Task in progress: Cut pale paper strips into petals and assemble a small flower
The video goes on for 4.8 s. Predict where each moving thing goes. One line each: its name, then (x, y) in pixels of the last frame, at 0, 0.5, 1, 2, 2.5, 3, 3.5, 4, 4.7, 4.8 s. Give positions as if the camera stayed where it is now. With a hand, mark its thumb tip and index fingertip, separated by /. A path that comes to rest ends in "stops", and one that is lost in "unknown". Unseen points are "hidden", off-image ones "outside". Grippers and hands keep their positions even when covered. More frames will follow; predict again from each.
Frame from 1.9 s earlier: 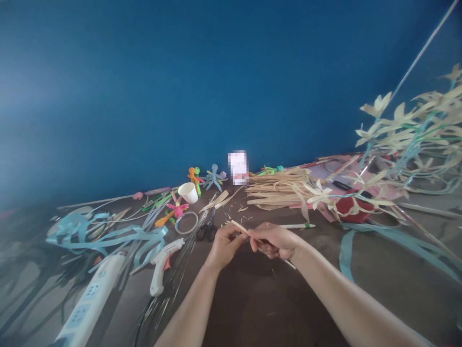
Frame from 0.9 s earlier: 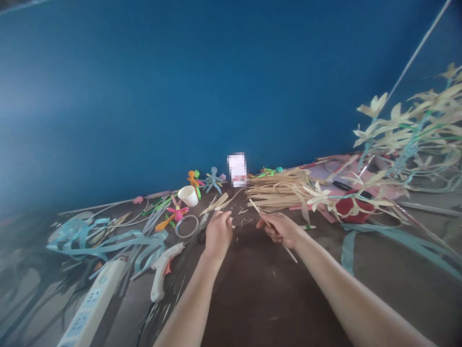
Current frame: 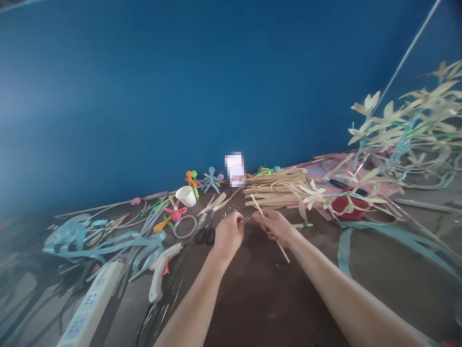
thin wooden stick: (270, 227) (269, 228) (260, 224) (256, 234) (260, 243) (273, 227) (253, 231) (253, 232) (272, 225) (269, 228)
small pale paper petal: hidden (249, 227) (243, 223) (246, 230) (247, 232) (240, 222) (244, 223) (245, 225) (225, 216) (227, 216)
left hand: (243, 220)/(243, 220) (240, 231)/(246, 227) (242, 227)/(244, 231) (246, 233)/(248, 234) (246, 235)/(248, 235) (240, 230)/(241, 232) (244, 230)/(245, 232) (245, 231)/(246, 233) (223, 220)/(225, 221) (222, 219)/(225, 220)
right hand: (256, 215)/(255, 218) (255, 220)/(258, 226) (251, 222)/(252, 224) (249, 227)/(253, 239) (252, 228)/(255, 241) (262, 212)/(263, 223) (249, 227)/(255, 238) (248, 226)/(257, 241) (265, 207)/(265, 219) (261, 210)/(261, 221)

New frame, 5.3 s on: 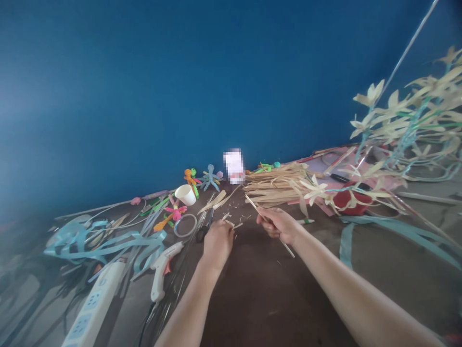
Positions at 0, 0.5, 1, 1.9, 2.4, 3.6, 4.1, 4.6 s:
thin wooden stick: (269, 226) (270, 226) (267, 228) (256, 228) (258, 234) (256, 229) (258, 235) (271, 212)
small pale paper petal: hidden hidden (250, 225) (247, 223) (248, 228) (245, 221) (245, 230) (240, 219)
left hand: (234, 230)/(235, 230) (241, 220)/(241, 225) (251, 226)/(254, 227) (249, 229)/(249, 229) (248, 231)/(249, 233) (243, 227)/(242, 230) (248, 233)/(247, 233) (239, 223)/(240, 225)
right hand: (260, 207)/(261, 221) (260, 207)/(260, 222) (252, 221)/(254, 225) (251, 224)/(252, 233) (249, 226)/(253, 240) (248, 223)/(252, 236) (248, 226)/(254, 243) (264, 206)/(267, 216)

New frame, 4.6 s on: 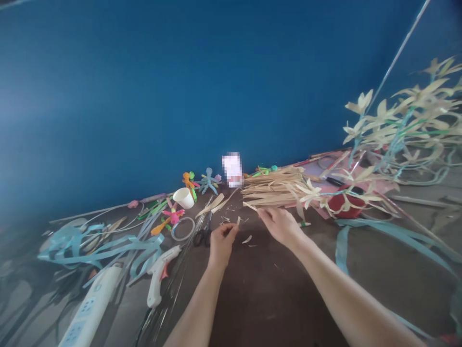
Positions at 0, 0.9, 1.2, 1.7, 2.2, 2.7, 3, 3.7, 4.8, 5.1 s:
thin wooden stick: (269, 215) (288, 217) stops
pale yellow-green paper strip: hidden hidden hidden (291, 214) (235, 222) (243, 235) (242, 233) (242, 234) (244, 234) (247, 234)
left hand: (237, 226)/(238, 228) (252, 242)/(255, 236) (236, 223)/(242, 215) (253, 235)/(255, 225) (245, 227)/(248, 224) (241, 232)/(241, 223) (242, 231)/(241, 224) (244, 234)/(243, 232) (246, 236)/(243, 235) (248, 239)/(246, 239)
right hand: (262, 209)/(265, 219) (312, 225)/(306, 208) (324, 219)/(314, 201) (301, 227)/(290, 210) (253, 235)/(250, 234) (248, 242)/(248, 243) (247, 243)/(251, 240) (246, 237)/(249, 237) (249, 237)/(249, 238) (252, 239)/(252, 241)

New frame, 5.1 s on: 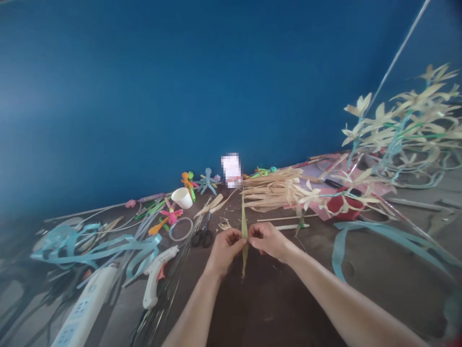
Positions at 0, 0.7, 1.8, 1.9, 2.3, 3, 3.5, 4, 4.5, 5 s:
pale yellow-green paper strip: (245, 235) (245, 235) (286, 251) (284, 255) (281, 273) (249, 241) (247, 243) (241, 251) (239, 251) (237, 246)
pale yellow-green paper strip: hidden hidden (202, 225) (195, 219) (274, 176) hidden hidden hidden hidden hidden
left hand: (246, 241)/(244, 240) (246, 243)/(246, 242) (205, 224)/(205, 224) (198, 219)/(199, 218) (278, 182)/(277, 177) (246, 252)/(249, 256) (230, 243)/(230, 240) (226, 241)/(226, 239) (225, 240)/(221, 234) (225, 239)/(222, 228)
right hand: (250, 241)/(250, 242) (250, 243)/(252, 245) (286, 241)/(285, 241) (286, 245)/(283, 246) (284, 270)/(279, 265) (252, 236)/(254, 239) (253, 237)/(259, 244) (250, 257)/(254, 258) (247, 256)/(252, 256) (244, 255)/(244, 250)

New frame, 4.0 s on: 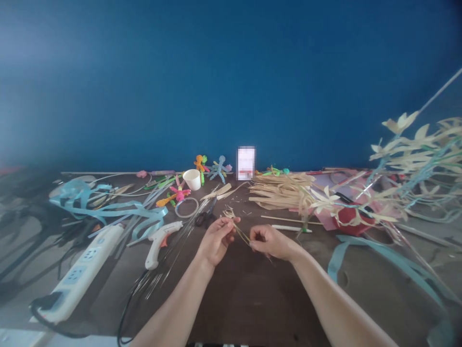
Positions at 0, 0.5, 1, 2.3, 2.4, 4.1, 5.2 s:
black-handled scissors: (206, 215) (206, 215) (206, 215) (206, 215) (206, 215) (222, 226) (238, 245)
pale yellow-green paper strip: (244, 237) (243, 236) (241, 231) (243, 232) (243, 232) (205, 209) (221, 212)
left hand: (233, 225)/(232, 223) (232, 223)/(229, 217) (231, 222)/(230, 213) (236, 224)/(236, 222) (236, 225)/(235, 225) (198, 211)/(199, 206) (211, 214)/(211, 209)
right hand: (252, 244)/(255, 246) (250, 243)/(254, 244) (248, 241)/(247, 236) (249, 235)/(248, 240) (248, 236)/(249, 242) (231, 240)/(231, 234) (246, 243)/(231, 260)

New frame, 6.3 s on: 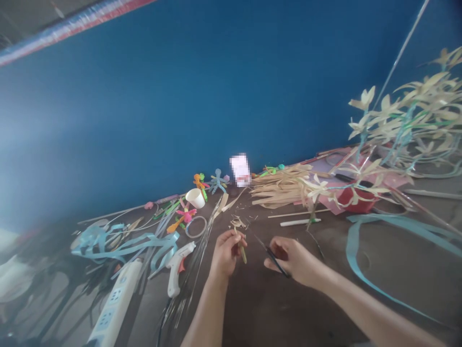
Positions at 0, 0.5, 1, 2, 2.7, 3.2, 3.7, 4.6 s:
black-handled scissors: (271, 255) (277, 251) (278, 252) (264, 237) (211, 230) stops
pale yellow-green paper strip: (241, 248) (242, 258) (241, 259) (240, 259) (218, 284) (237, 230) (253, 237) (253, 228)
left hand: (240, 236)/(243, 237) (247, 250)/(254, 244) (247, 250)/(253, 246) (234, 244)/(238, 248) (208, 269)/(215, 272) (231, 228)/(232, 225) (246, 232)/(247, 228) (251, 231)/(251, 231)
right hand: (267, 260)/(277, 260) (281, 265)/(287, 251) (280, 266)/(287, 254) (260, 245)/(272, 249) (212, 240)/(216, 236) (240, 221)/(240, 229) (254, 233)/(256, 238) (261, 226)/(258, 229)

